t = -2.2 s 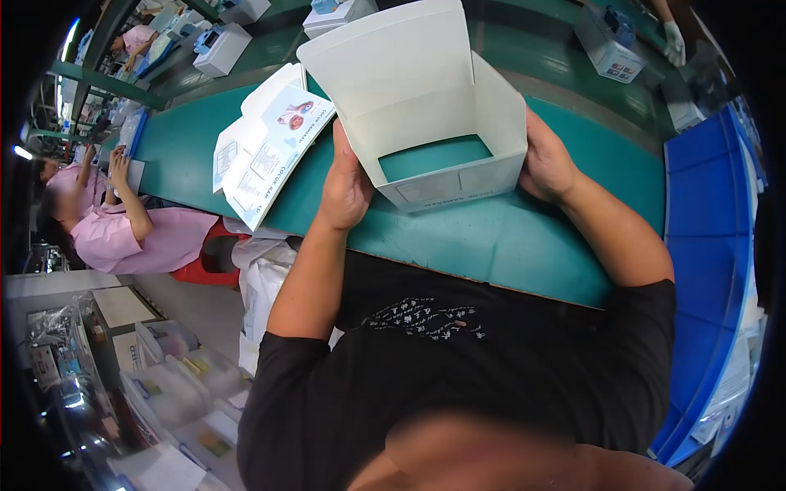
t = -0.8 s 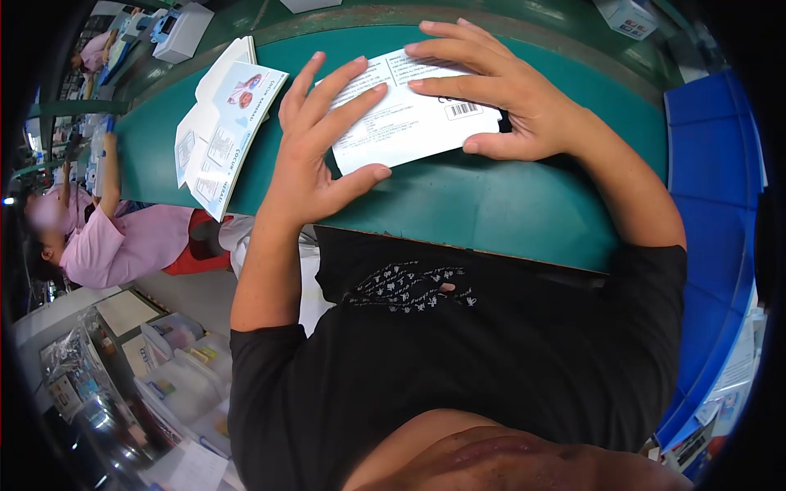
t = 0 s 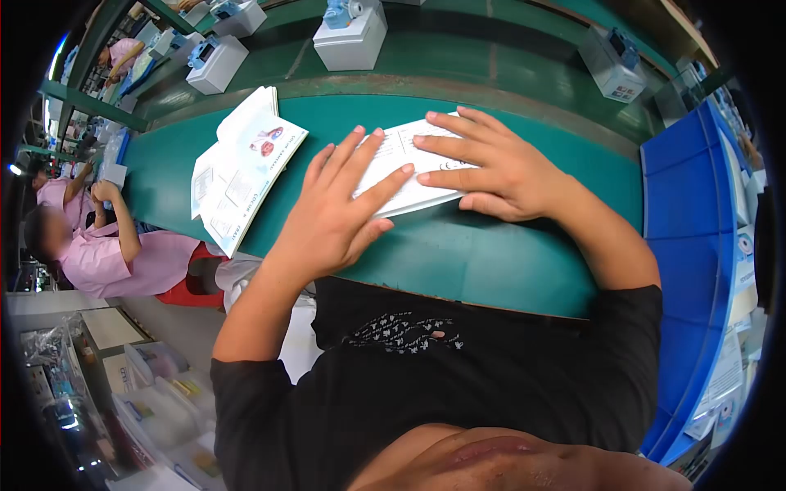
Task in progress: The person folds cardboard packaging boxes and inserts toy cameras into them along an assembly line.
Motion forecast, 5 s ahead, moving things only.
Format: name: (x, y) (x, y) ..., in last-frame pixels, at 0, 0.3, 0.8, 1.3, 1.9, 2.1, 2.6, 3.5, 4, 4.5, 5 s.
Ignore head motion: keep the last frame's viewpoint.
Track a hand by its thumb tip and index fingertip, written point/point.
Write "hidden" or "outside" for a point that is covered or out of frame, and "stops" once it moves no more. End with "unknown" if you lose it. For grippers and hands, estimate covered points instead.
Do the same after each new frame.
printed cardboard box: (411, 166) (413, 165) (317, 193) (301, 161) (357, 184) (356, 168) (366, 117) (542, 61) stops
printed cardboard box: (246, 172) (246, 172) (246, 172) (246, 172) (246, 172) (246, 172) (246, 172) (351, 106) (357, 117) (363, 141) (376, 146)
blue toy camera on white insert: hidden outside outside outside (456, 186) (430, 147) (398, 65) (546, 34) stops
left hand: (388, 218)/(405, 172) (394, 213)/(401, 139) (297, 226)/(322, 207) (271, 191)/(302, 164) (322, 173)/(375, 158) (321, 171)/(371, 149) (371, 159)/(362, 122) (329, 203)/(285, 120) (315, 176)/(217, 145) (301, 178)/(288, 127) (303, 174)/(308, 124)
right hand: (457, 205)/(427, 178) (455, 210)/(423, 178) outside (492, 0)/outside (502, 159)/(430, 80) (474, 160)/(439, 35) (417, 144)/(435, 53) (372, 153)/(395, 80) (391, 168)/(383, 120) (423, 135)/(393, 114) (427, 133)/(417, 99)

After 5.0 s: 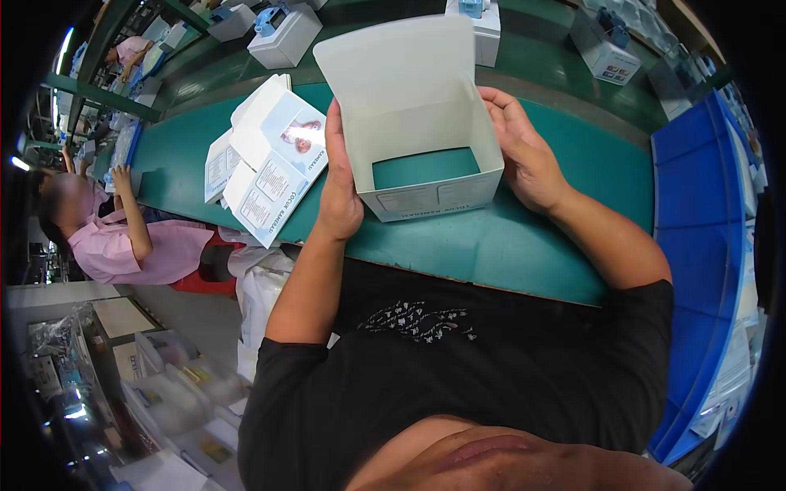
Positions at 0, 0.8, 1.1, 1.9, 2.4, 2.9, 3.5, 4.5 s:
printed cardboard box: (415, 135) (427, 156) (425, 159) (420, 156) (440, 147) (327, 117) (314, 121) (585, 37)
printed cardboard box: (273, 166) (273, 166) (273, 166) (273, 166) (273, 166) (273, 166) (273, 166) (294, 135)
blue toy camera on white insert: (476, 27) (476, 27) (476, 27) (476, 27) (476, 27) (478, 6) (390, 43) (600, 17)
left hand: (352, 159)/(353, 105) (392, 179)/(391, 123) (406, 194)/(411, 147) (397, 196)/(417, 160) (411, 183)/(411, 102) (289, 142)/(303, 112) (284, 143)/(301, 95) (326, 199)/(281, 127)
right hand: (493, 123)/(475, 86) (479, 187)/(447, 130) (470, 196)/(443, 155) (468, 194)/(437, 165) (482, 113)/(498, 52) (513, 26)/(508, 9) (439, 124)/(423, 50) (476, 70)/(505, 17)

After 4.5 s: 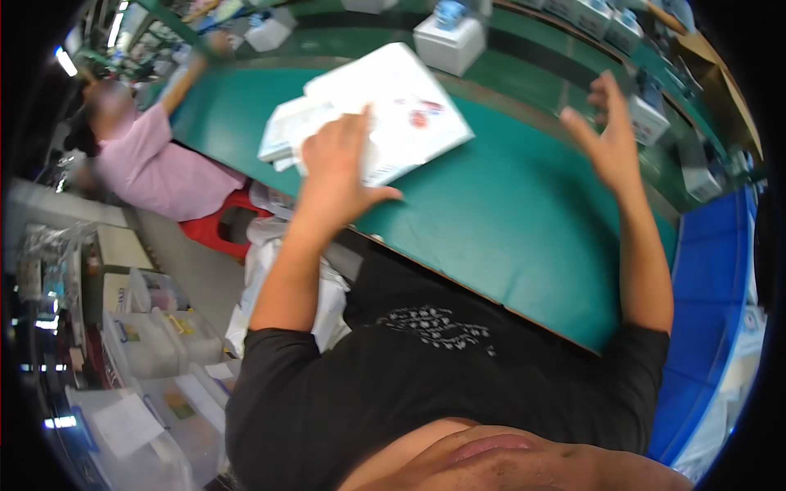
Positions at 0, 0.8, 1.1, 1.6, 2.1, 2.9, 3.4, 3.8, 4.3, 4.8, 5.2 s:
printed cardboard box: (387, 120) (510, 101) (508, 101) (504, 128) (502, 132) (509, 152) (510, 157) (504, 153) (521, 153) (439, 121) (398, 125)
blue toy camera on white insert: (450, 37) (450, 37) (450, 37) (450, 37) (450, 37) (450, 37) (450, 37) (450, 37) (450, 37) (450, 37) (507, 32)
left hand: (391, 193)/(372, 108) (480, 150)/(408, 83) (479, 132)/(410, 72) (402, 130)/(433, 117) (416, 137)/(442, 115) (470, 162)/(475, 114) (483, 191)/(500, 153) (472, 181)/(495, 154) (489, 187)/(511, 137) (390, 130)/(411, 114) (345, 146)/(369, 124)
right hand: (565, 117)/(598, 77) (553, 156)/(545, 129) (555, 165)/(537, 139) (579, 125)/(541, 114) (551, 141)/(540, 115) (541, 163)/(527, 117) (533, 193)/(515, 152) (537, 179)/(516, 157) (531, 205)/(513, 167) (569, 62)/(583, 26) (521, 59)/(528, 22)

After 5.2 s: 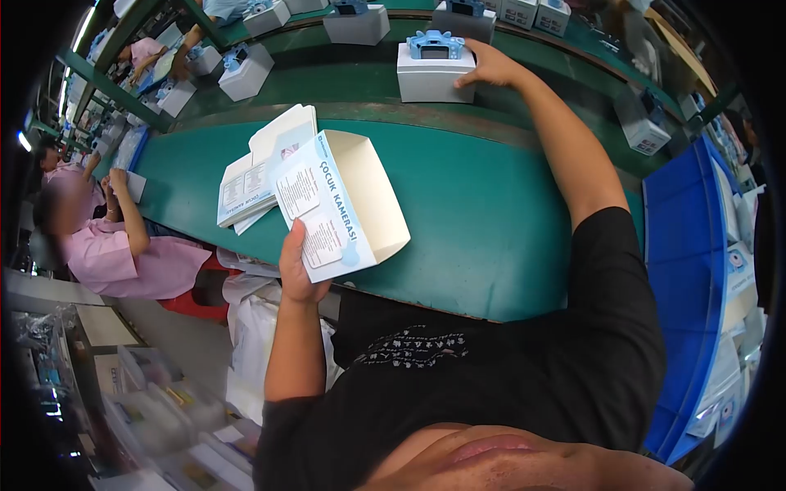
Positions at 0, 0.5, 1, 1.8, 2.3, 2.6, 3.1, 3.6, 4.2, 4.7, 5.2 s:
printed cardboard box: (340, 205) (371, 178) (423, 154) (597, 117) stops
printed cardboard box: (255, 172) (255, 172) (255, 172) (311, 135) (400, 135) (393, 155) (394, 154) (415, 179) (427, 200) (424, 195) (439, 198)
blue toy camera on white insert: (435, 68) (499, 126) (505, 131) (604, 92) stops
left hand: (295, 225)/(313, 194) (336, 191)/(343, 155) (380, 163)/(393, 138) (304, 208)/(284, 130) (432, 228)/(430, 162) (382, 213)/(333, 153) (311, 192)/(326, 148) (383, 183)/(383, 160) (410, 227)/(414, 184) (404, 227)/(423, 193) (417, 239)/(435, 176)
right hand: (454, 83)/(456, 41) (477, 141)/(464, 104) (471, 185)/(470, 118) (483, 136)/(512, 80) (426, 197)/(465, 125) (450, 198)/(436, 146) (472, 166)/(436, 148) (461, 189)/(450, 146) (463, 214)/(437, 187) (462, 218)/(439, 197) (472, 211)/(447, 182)

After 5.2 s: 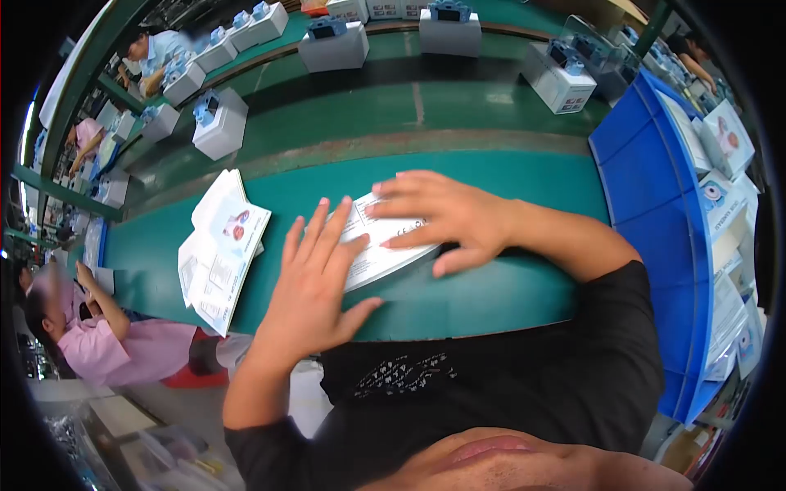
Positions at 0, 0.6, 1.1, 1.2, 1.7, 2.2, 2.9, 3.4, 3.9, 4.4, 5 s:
printed cardboard box: (384, 239) (285, 256) (280, 209) (286, 204) (298, 200) (312, 201) (488, 73) stops
printed cardboard box: (224, 252) (224, 252) (224, 252) (224, 252) (224, 252) (224, 252) (217, 253) (285, 181) (292, 215) (308, 212) (323, 233)
blue toy camera on white insert: (450, 29) (432, 34) (335, 90) (314, 134) (332, 155) (332, 158) (485, 43) stops
left hand: (374, 290)/(372, 220) (257, 279)/(261, 250) (242, 246)/(254, 215) (245, 244)/(259, 205) (264, 236)/(287, 196) (286, 232)/(303, 199) (223, 309)/(185, 267) (310, 280)/(268, 226) (273, 260)/(220, 227) (237, 259)/(249, 217) (283, 270)/(269, 230)
right hand: (424, 246)/(387, 223) (443, 36)/(464, 3) (373, 124)/(369, 93) (358, 175)/(354, 130) (350, 239)/(345, 172) (348, 252)/(342, 165) (470, 63)/(518, 37) (311, 244)/(329, 144) (339, 272)/(308, 235) (338, 193)/(322, 185) (336, 251)/(297, 221)

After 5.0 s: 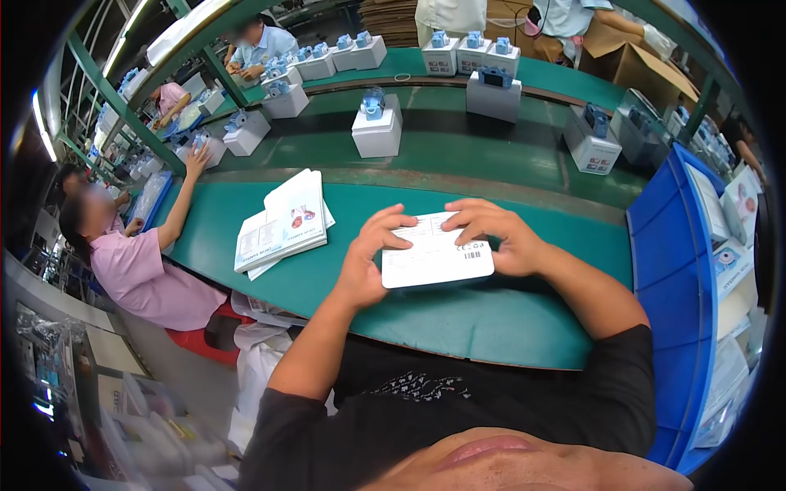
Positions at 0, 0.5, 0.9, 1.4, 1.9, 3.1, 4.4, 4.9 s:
printed cardboard box: (436, 252) (423, 243) (419, 236) (415, 228) (310, 240) (354, 203) (475, 122) (475, 122)
printed cardboard box: (280, 223) (280, 223) (280, 223) (280, 223) (280, 223) (280, 223) (359, 191) (350, 202)
blue toy camera on white insert: (493, 95) (493, 95) (493, 95) (493, 95) (489, 96) (386, 163) (489, 98) (489, 98)
left hand: (411, 269)/(414, 226) (400, 269)/(416, 233) (395, 270)/(412, 238) (402, 265)/(414, 210) (303, 256)/(306, 226) (342, 225)/(340, 200) (365, 257)/(342, 199) (306, 231)/(259, 203)
right hand: (470, 263)/(451, 224) (455, 266)/(430, 242) (452, 267)/(427, 245) (462, 196)/(446, 175) (503, 107)/(506, 82) (381, 227)/(390, 175) (346, 240)/(380, 175) (357, 241)/(352, 214)

